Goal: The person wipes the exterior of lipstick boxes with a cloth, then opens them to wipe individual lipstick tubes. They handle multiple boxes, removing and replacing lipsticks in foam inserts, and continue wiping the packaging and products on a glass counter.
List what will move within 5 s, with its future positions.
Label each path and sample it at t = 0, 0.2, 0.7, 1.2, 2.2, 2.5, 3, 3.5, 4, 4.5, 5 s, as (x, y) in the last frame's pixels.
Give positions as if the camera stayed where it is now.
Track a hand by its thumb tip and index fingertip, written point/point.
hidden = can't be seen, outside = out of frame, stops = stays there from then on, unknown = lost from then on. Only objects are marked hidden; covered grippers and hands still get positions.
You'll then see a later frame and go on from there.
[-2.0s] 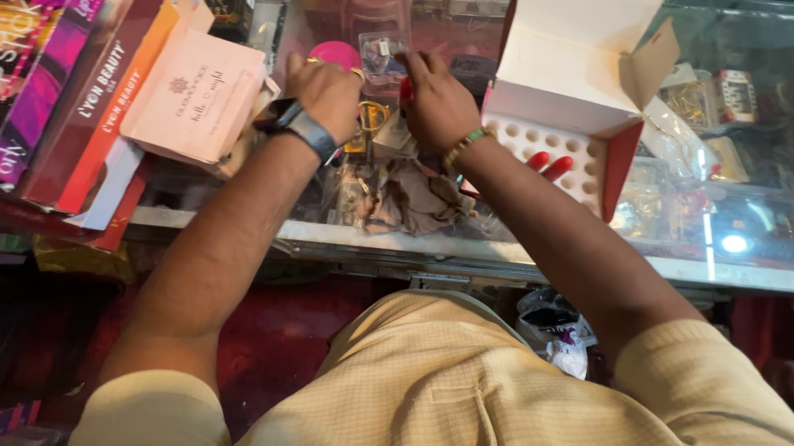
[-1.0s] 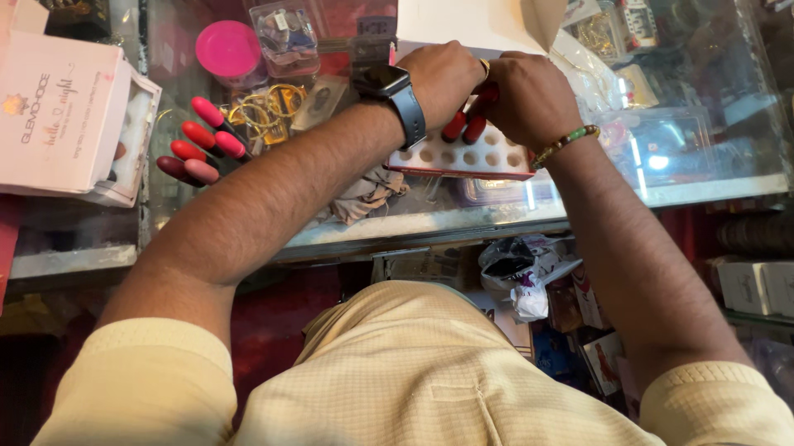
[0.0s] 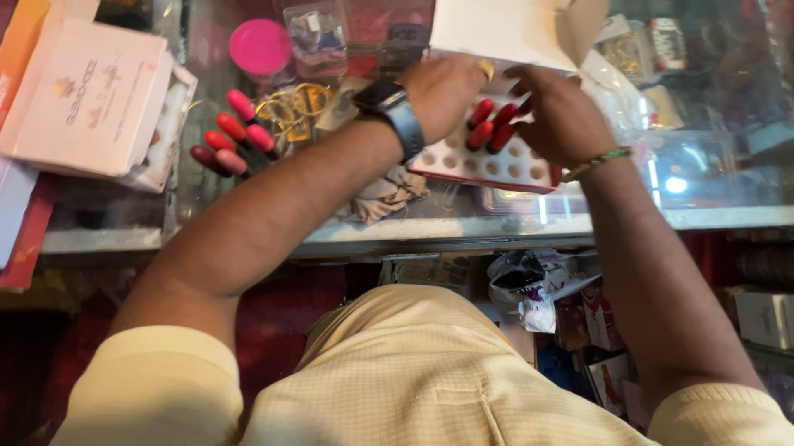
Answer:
red lipstick tube: (232, 128) (233, 128) (234, 130) (453, 77) (462, 111) (441, 122) stops
rose-red lipstick tube: (261, 139) (261, 140) (262, 143) (554, 119) (528, 142) (506, 154) stops
nude pink lipstick tube: (232, 162) (232, 162) (232, 162) (232, 162) (232, 162) (232, 162) (208, 187) (337, 156) (444, 127) (440, 131) (436, 136)
hot pink lipstick tube: (242, 107) (242, 107) (242, 107) (242, 107) (242, 107) (242, 107) (220, 132) (446, 73) (516, 93) (514, 104) (504, 105)
left hand: (466, 86)/(479, 80) (352, 98)/(353, 71) (236, 134)/(231, 123) (455, 62)/(462, 47) (459, 105)/(472, 88) (386, 149)/(390, 124) (221, 205)/(192, 178) (343, 173)/(327, 152) (448, 140)/(446, 121) (443, 134)/(440, 127) (438, 143)/(442, 126)
right hand: (515, 114)/(507, 74) (445, 123)/(430, 86) (260, 162)/(261, 137) (544, 124)/(574, 103) (522, 151)/(534, 126) (472, 146)/(478, 121) (227, 137)/(189, 101) (445, 83)/(455, 46) (514, 101)/(527, 77) (511, 109)/(516, 91) (502, 115)/(502, 94)

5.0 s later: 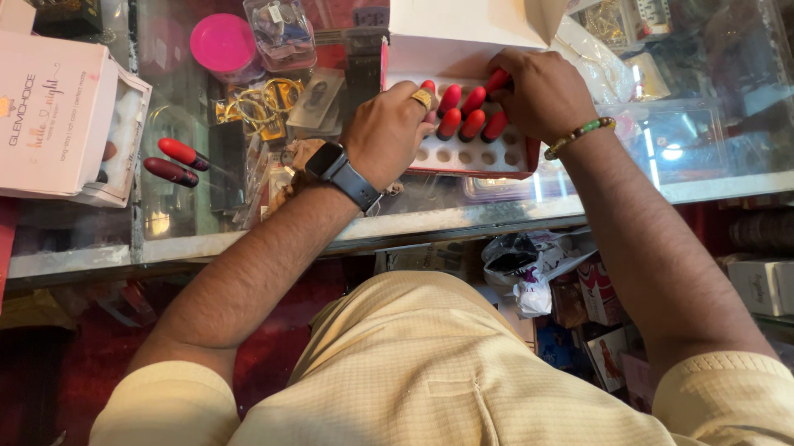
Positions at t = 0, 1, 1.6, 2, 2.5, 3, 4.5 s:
red Milky Glow lipstick box: (462, 109) (462, 109) (462, 109) (462, 109) (462, 109) (462, 109) (501, 112)
hot pink lipstick tube: (498, 82) (508, 108) (508, 108) (508, 108) (508, 108) (508, 108) hidden
maroon lipstick tube: (170, 171) (170, 171) (170, 171) (280, 140) (459, 141) (463, 146) hidden
orange-red lipstick tube: (184, 154) (184, 154) (205, 141) (368, 113) (487, 146) (486, 151) hidden
left hand: (432, 126)/(435, 108) (423, 176)/(427, 155) (213, 178)/(155, 140) (306, 160)/(288, 131) (460, 158)/(461, 138) (432, 38)/(404, 18) (434, 158)/(416, 111)
right hand: (496, 93)/(496, 71) (505, 83)/(492, 46) (215, 156)/(179, 112) (372, 136)/(372, 96) (489, 155)/(496, 124) (585, 43)/(617, 10) (536, 175)/(573, 135)

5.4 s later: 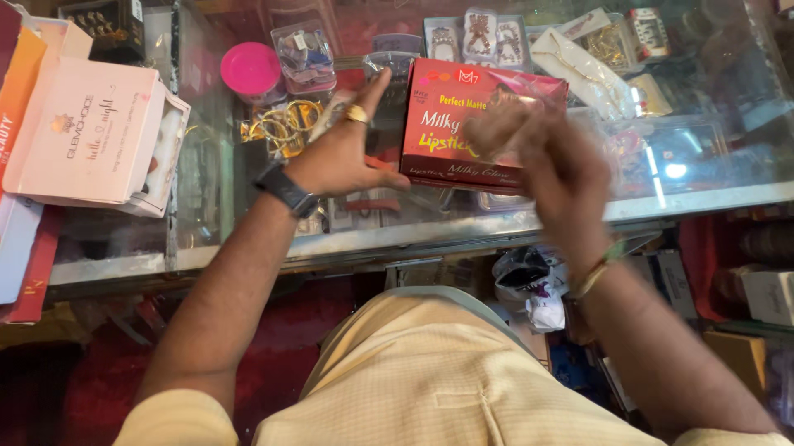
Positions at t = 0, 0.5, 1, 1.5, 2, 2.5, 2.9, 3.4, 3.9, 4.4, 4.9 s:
red Milky Glow lipstick box: (484, 126) (483, 127) (512, 125) (533, 126) (558, 116) stops
brown wiping cloth: (515, 130) (386, 180) (395, 190) (418, 168) (392, 181) (320, 109) (354, 50) (312, 38) (235, 120) (286, 93) (318, 224)
pale pink Glemchoice box: (93, 134) (93, 134) (93, 134) (93, 134) (103, 136) (158, 122) (295, 120) (320, 128) (355, 83) (345, 78) (325, 66)
left hand: (407, 177)/(383, 69) (429, 193)/(430, 137) (440, 194)/(433, 135) (462, 185)/(456, 155) (223, 181)/(128, 143) (229, 205)/(95, 161) (300, 205)/(228, 146) (333, 185)/(272, 125) (340, 184)/(286, 119) (354, 177)/(290, 110) (322, 129)/(265, 73)
right hand: (503, 161)/(498, 141) (425, 185)/(398, 158) (439, 191)/(411, 173) (467, 201)/(440, 174) (418, 171)/(394, 159) (357, 88)/(329, 85) (363, 56)/(345, 47) (302, 103)/(296, 75) (279, 106)/(260, 67) (345, 116)/(326, 66) (360, 194)/(344, 188)

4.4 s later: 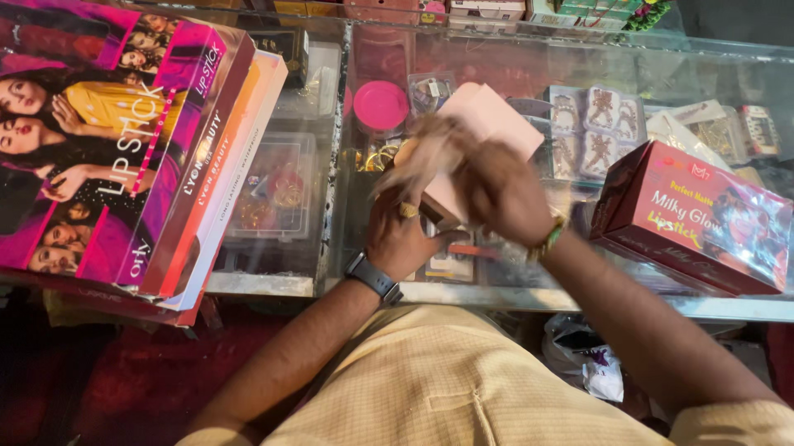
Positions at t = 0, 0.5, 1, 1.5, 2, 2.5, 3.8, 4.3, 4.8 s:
brown wiping cloth: (428, 155) (440, 278) (383, 190) (386, 228) (352, 257) (468, 123) (464, 228) (482, 217) (506, 204)
pale pink Glemchoice box: (478, 149) (458, 132) (446, 128) (425, 111) (395, 119) (398, 181) (398, 147) (401, 154) (393, 156)
left hand: (462, 234)/(430, 170) (444, 187)/(409, 132) (413, 168)/(395, 152) (376, 160)/(412, 155) (374, 188)/(400, 177) (346, 218)/(365, 191) (418, 259)/(401, 191) (412, 222)/(456, 130) (433, 221)/(429, 118)
right hand: (470, 181)/(466, 136) (476, 255)/(460, 246) (434, 252)/(417, 235) (403, 215)/(407, 175) (406, 237)/(390, 216) (482, 116)/(456, 81) (466, 150)/(434, 154) (469, 148)/(452, 157) (523, 200)/(506, 188)

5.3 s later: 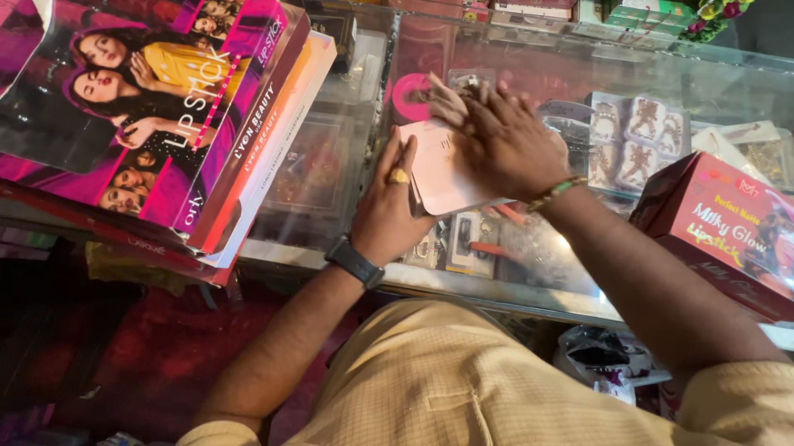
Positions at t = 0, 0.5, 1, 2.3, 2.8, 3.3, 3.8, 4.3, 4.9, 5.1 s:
brown wiping cloth: (457, 105) (516, 171) (441, 131) (539, 84) (583, 119) (588, 141) (566, 198) outside (559, 250) (489, 238)
pale pink Glemchoice box: (453, 164) (493, 159) (474, 163) (479, 164) (486, 164) (510, 168) (512, 173) outside (726, 206) (726, 206)
left hand: (435, 208)/(406, 135) (471, 210)/(421, 103) (422, 143)/(423, 135) (435, 145)/(433, 140) (434, 144)/(430, 141) (467, 190)/(472, 153) (489, 233)/(482, 166) (685, 253)/outside (533, 225)/(535, 164) (432, 219)/(424, 171)
right hand: (441, 139)/(440, 93) (576, 178)/(561, 165) (475, 189)/(469, 155) (516, 100)/(520, 94) (573, 102)/(565, 105) (610, 117)/(605, 108) (559, 199)/(577, 159) outside (559, 241)/(571, 213) (486, 230)/(490, 200)

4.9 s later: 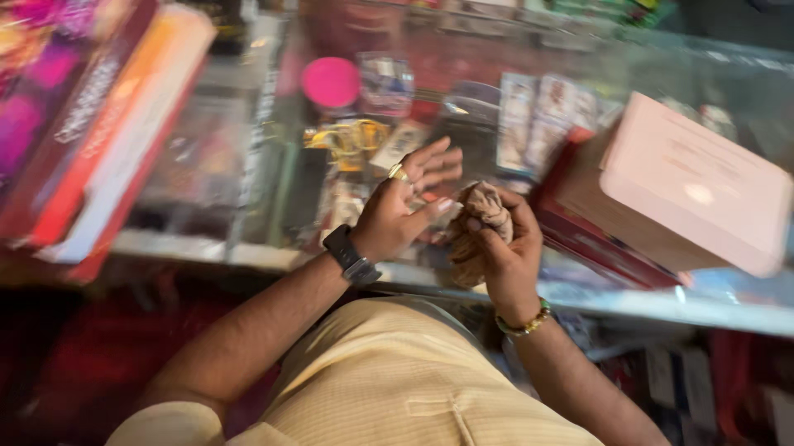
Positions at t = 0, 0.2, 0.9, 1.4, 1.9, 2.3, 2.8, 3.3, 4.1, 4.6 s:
brown wiping cloth: (478, 229) (402, 222) (218, 202) (373, 280) (358, 99) (278, 135) (312, 163) (343, 163) (333, 172) (351, 56)
magenta lipstick box picturing two women: (31, 99) (31, 99) (116, 51) (343, 135) (362, 154) (368, 156) stops
left hand: (448, 205)/(446, 141) (333, 205)/(321, 153) outside (298, 166)/(292, 151) (327, 207)/(326, 193) (330, 208)/(326, 189) (328, 208)/(330, 191) (325, 209)/(322, 191) (318, 201)/(315, 183) (329, 203)/(325, 196)
right hand: (477, 221)/(488, 191) (397, 213)/(400, 181) (181, 95)/(175, 83) (368, 224)/(363, 226) (346, 133)/(329, 102) (298, 163)/(276, 129) (347, 192)/(322, 171) (366, 193)/(350, 160) (364, 201)/(358, 153) (334, 80)/(338, 70)

